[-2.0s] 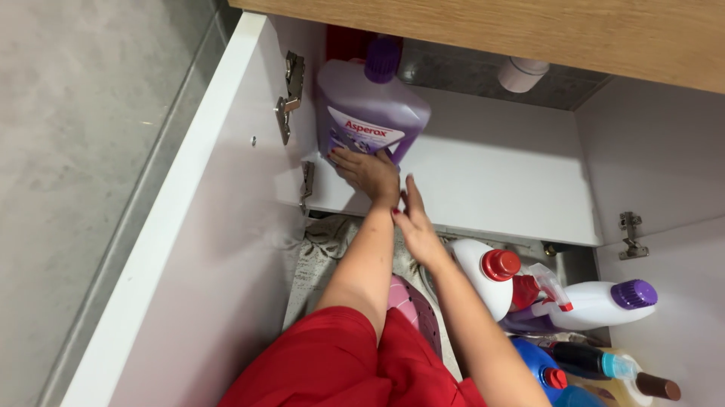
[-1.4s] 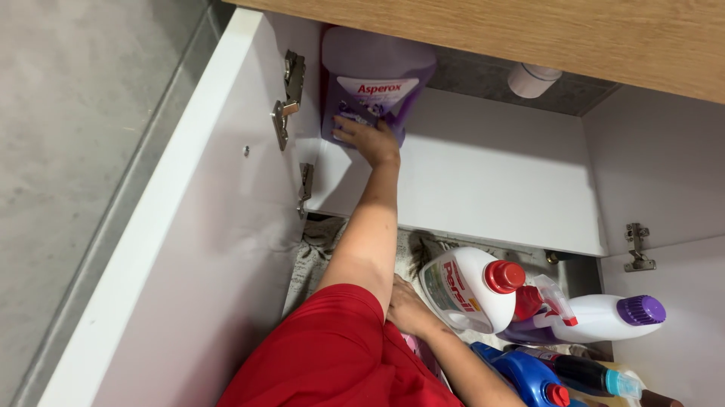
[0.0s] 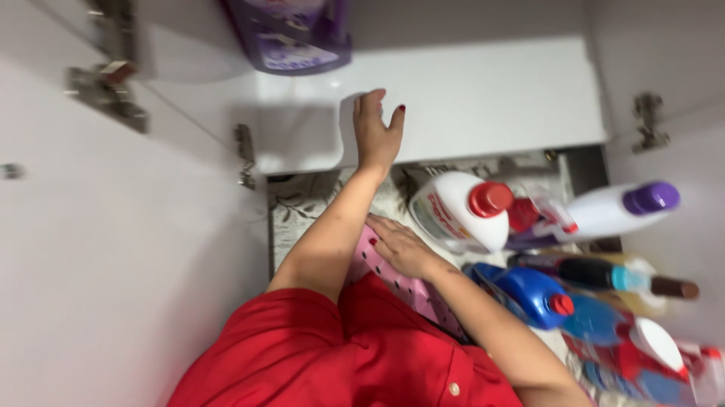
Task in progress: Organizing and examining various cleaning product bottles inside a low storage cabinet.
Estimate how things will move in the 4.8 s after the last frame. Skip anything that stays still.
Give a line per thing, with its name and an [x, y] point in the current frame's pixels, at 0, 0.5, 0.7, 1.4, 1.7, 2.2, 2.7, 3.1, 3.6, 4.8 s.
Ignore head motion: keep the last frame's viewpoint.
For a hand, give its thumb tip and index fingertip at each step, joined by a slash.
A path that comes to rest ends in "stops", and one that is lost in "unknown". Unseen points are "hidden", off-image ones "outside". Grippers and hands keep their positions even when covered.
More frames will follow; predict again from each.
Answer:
blue Pril dish soap bottle: [523, 292] [523, 292] [523, 292] [523, 292] [545, 305] [534, 309] [581, 320] [591, 310] [593, 325] [593, 319]
left hand: [401, 111]/[384, 94] [443, 159]/[442, 136] [490, 179]/[496, 151] [511, 311]/[540, 288] [502, 314]/[536, 273] [501, 317]/[532, 269] [493, 337]/[512, 319] [513, 328]/[530, 297] [532, 346]/[562, 277] [524, 320]/[532, 287]
right hand: [376, 246]/[368, 218] [426, 279]/[417, 250] [460, 303]/[452, 275] [579, 344]/[581, 330] [547, 328]/[586, 309] [521, 327]/[561, 303] [664, 323]/[663, 296] [652, 335]/[645, 301] [603, 351]/[615, 319] outside/[709, 326]

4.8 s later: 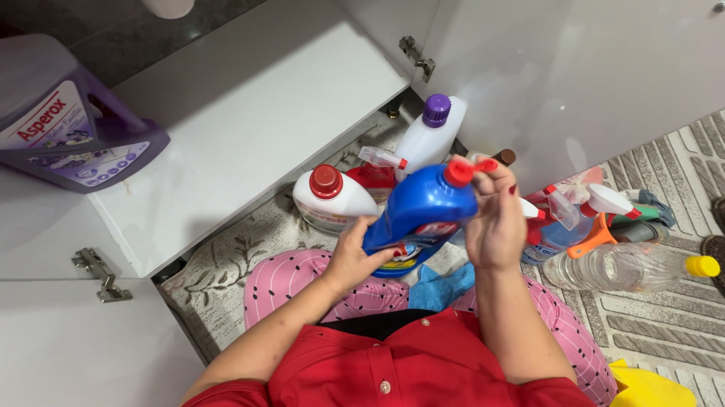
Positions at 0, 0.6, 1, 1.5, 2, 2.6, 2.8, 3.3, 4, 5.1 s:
blue Pril dish soap bottle: [421, 217] [425, 195] [420, 206] [420, 205] [413, 206] [429, 217] [450, 236] [464, 251] [455, 247] [396, 173]
left hand: [394, 250]/[381, 222] [409, 245]/[372, 176] [410, 251]/[376, 182] [407, 243]/[391, 199] [410, 248]/[386, 187] [417, 258]/[399, 187] [428, 277]/[415, 190] [444, 304]/[429, 200] [440, 286]/[425, 200] [394, 208]/[362, 157]
right hand: [504, 185]/[480, 169] [470, 213]/[446, 180] [461, 240]/[436, 196] [427, 242]/[426, 207] [420, 252]/[436, 195] [458, 245]/[506, 170] [507, 254]/[549, 171] [493, 252]/[547, 173] [464, 239]/[494, 172] [408, 248]/[416, 193]

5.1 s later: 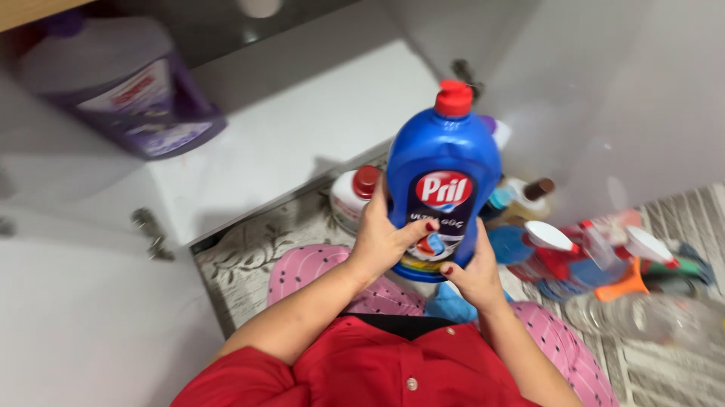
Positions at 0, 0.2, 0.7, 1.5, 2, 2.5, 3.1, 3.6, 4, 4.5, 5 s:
blue Pril dish soap bottle: [441, 190] [448, 165] [429, 160] [231, 64] [205, 51] [209, 49] [214, 54] stops
white Persil detergent jug: [355, 198] [355, 198] [355, 198] [355, 198] [355, 198] [355, 198] [355, 198] [355, 198] [355, 198] [373, 205] [395, 225]
left hand: [438, 223]/[411, 170] [431, 216]/[401, 154] [373, 250]/[352, 139] [250, 97]/[195, 72] [233, 71]/[174, 69] [233, 70]/[180, 59] [286, 126]/[241, 115] [383, 182]/[372, 159] [440, 255]/[447, 233] [389, 211]/[353, 173] [398, 238]/[379, 189]
right hand: [443, 265]/[455, 213] [431, 262]/[440, 218] [409, 259]/[417, 220] [374, 262]/[361, 241] [371, 258]/[358, 238] [370, 256]/[356, 237] [378, 253]/[361, 231] [425, 273]/[421, 254] [448, 243]/[454, 221] [411, 233]/[417, 210] [434, 249]/[432, 221]

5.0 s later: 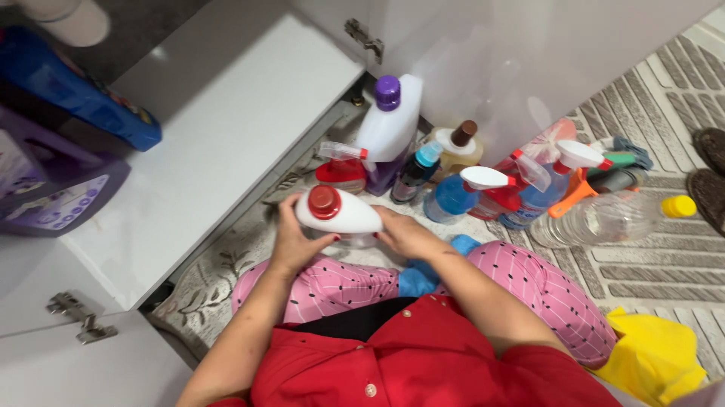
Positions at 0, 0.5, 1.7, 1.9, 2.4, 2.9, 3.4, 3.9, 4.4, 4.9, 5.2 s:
white Persil detergent jug: [339, 216] [365, 203] [358, 165] [359, 164] [358, 164] [354, 169] [346, 168] [296, 163] [308, 176] [294, 168] [295, 166]
left hand: [335, 236]/[299, 192] [322, 236]/[305, 188] [296, 223]/[284, 183] [297, 223]/[282, 183] [295, 222]/[282, 181] [283, 219]/[286, 184] [288, 213]/[280, 178] [281, 256]/[264, 186] [223, 242]/[278, 222] [192, 236]/[247, 183] [187, 235]/[241, 186]
right hand: [376, 235]/[366, 207] [409, 218]/[401, 187] [402, 207]/[396, 186] [403, 207]/[397, 185] [402, 206]/[397, 184] [401, 219]/[393, 193] [362, 253]/[357, 222] [297, 290]/[276, 242] [328, 278]/[306, 257] [362, 256]/[347, 209] [359, 260]/[349, 213]

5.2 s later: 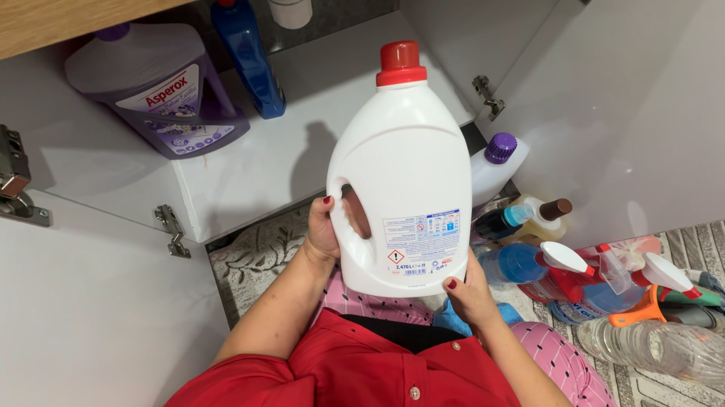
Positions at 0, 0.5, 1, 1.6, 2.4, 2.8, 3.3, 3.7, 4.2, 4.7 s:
white Persil detergent jug: [400, 181] [386, 179] [362, 156] [376, 179] [304, 165] [253, 156] [236, 156] [216, 169] [200, 164] [199, 160]
left hand: [331, 198]/[377, 177] [417, 252]/[351, 179] [318, 204]/[364, 173] [313, 201]/[362, 177] [289, 204]/[285, 165] [257, 195]/[235, 155] [223, 169]/[213, 153] [204, 188]/[180, 187] [239, 188]/[183, 209] [257, 191]/[201, 210]
right hand: [449, 280]/[442, 237] [409, 269]/[458, 233] [405, 284]/[402, 258] [435, 257]/[424, 237] [376, 206]/[371, 185] [332, 183]/[325, 151] [320, 189]/[307, 148] [305, 190]/[292, 146] [297, 197]/[281, 154] [295, 201]/[273, 159]

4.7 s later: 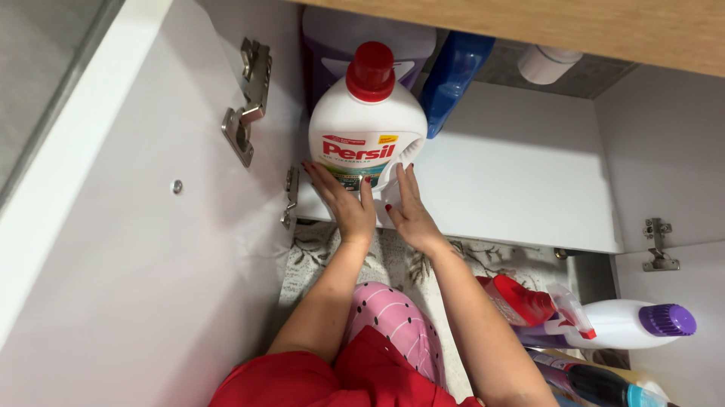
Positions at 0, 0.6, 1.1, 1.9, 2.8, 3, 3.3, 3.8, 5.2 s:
white Persil detergent jug: [366, 130] [361, 122] [357, 108] [362, 119] [386, 159] stops
red Sir spray bottle: [521, 302] [521, 302] [521, 302] [521, 302] [521, 302] [521, 302] [521, 302] [521, 302] [540, 404]
left hand: [369, 180]/[315, 164] [356, 187]/[329, 165] [364, 170]/[314, 152] [357, 171]/[305, 158] [385, 228]/[352, 200] [475, 309]/[460, 264] [499, 380]/[518, 345] [474, 326]/[474, 303] [482, 397]/[494, 380]
right hand: [392, 210]/[402, 162] [379, 215]/[388, 169] [373, 222]/[378, 179] [395, 299]/[403, 257] [486, 405]/[512, 376] outside/[519, 398] outside/[532, 405] [572, 402]/[606, 394] [633, 376]/[613, 355]

